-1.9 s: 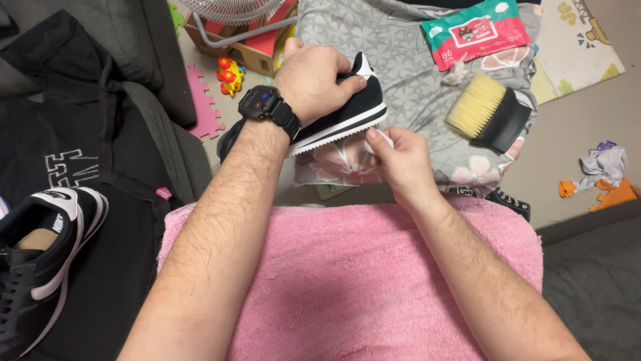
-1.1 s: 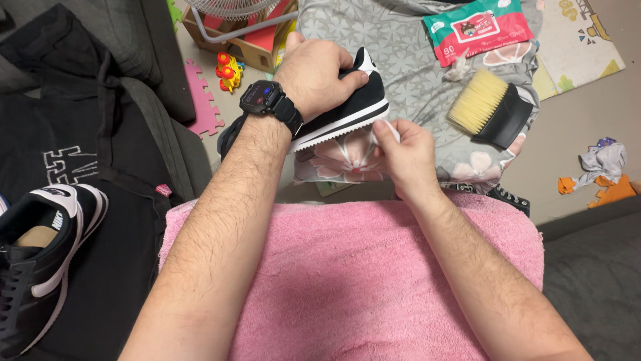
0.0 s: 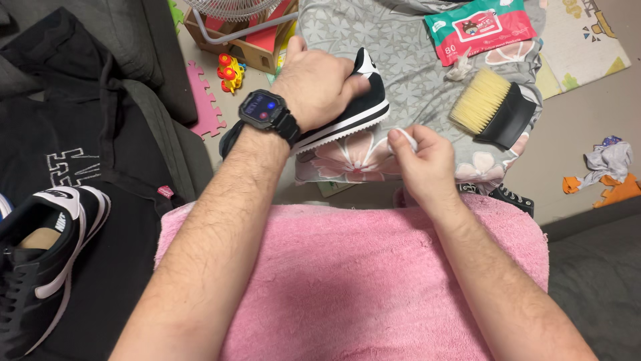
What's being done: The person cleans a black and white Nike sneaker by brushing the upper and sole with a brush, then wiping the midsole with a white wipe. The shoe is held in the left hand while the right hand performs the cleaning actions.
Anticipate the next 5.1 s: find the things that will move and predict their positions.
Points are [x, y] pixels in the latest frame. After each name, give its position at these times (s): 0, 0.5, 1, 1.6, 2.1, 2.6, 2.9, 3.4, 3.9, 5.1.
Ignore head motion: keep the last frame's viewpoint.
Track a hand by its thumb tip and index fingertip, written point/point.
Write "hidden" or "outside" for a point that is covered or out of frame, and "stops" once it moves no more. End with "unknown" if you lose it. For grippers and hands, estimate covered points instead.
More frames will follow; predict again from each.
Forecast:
white wipe: [404, 137] [408, 132] [384, 133] [385, 127] [377, 138] [372, 130] [369, 130] [364, 144] [368, 133] [380, 133]
left hand: [368, 91]/[344, 83] [345, 141]/[345, 87] [365, 79]/[352, 82] stops
right hand: [393, 132]/[390, 145] [397, 127]/[396, 144] [374, 127]/[372, 143] [377, 122]/[372, 140] [365, 127]/[365, 143] [363, 129]/[360, 149] [358, 132]/[357, 150] [352, 131]/[353, 151] [357, 130]/[358, 148] [366, 125]/[366, 141]

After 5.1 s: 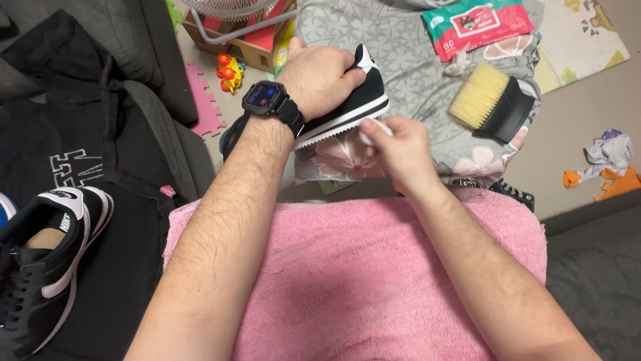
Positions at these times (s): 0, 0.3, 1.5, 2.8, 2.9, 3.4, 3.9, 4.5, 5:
white wipe: [377, 129] [394, 125] [387, 121] [392, 114] [388, 130] [379, 126] [370, 130] [381, 135] [368, 131]
right hand: [363, 122]/[364, 137] [384, 113]/[381, 132] [384, 118]/[378, 134] [391, 111]/[387, 135] [383, 113]/[379, 127] [374, 122]/[370, 141] [360, 126]/[357, 143] [364, 124]/[367, 135] [360, 130]/[358, 145]

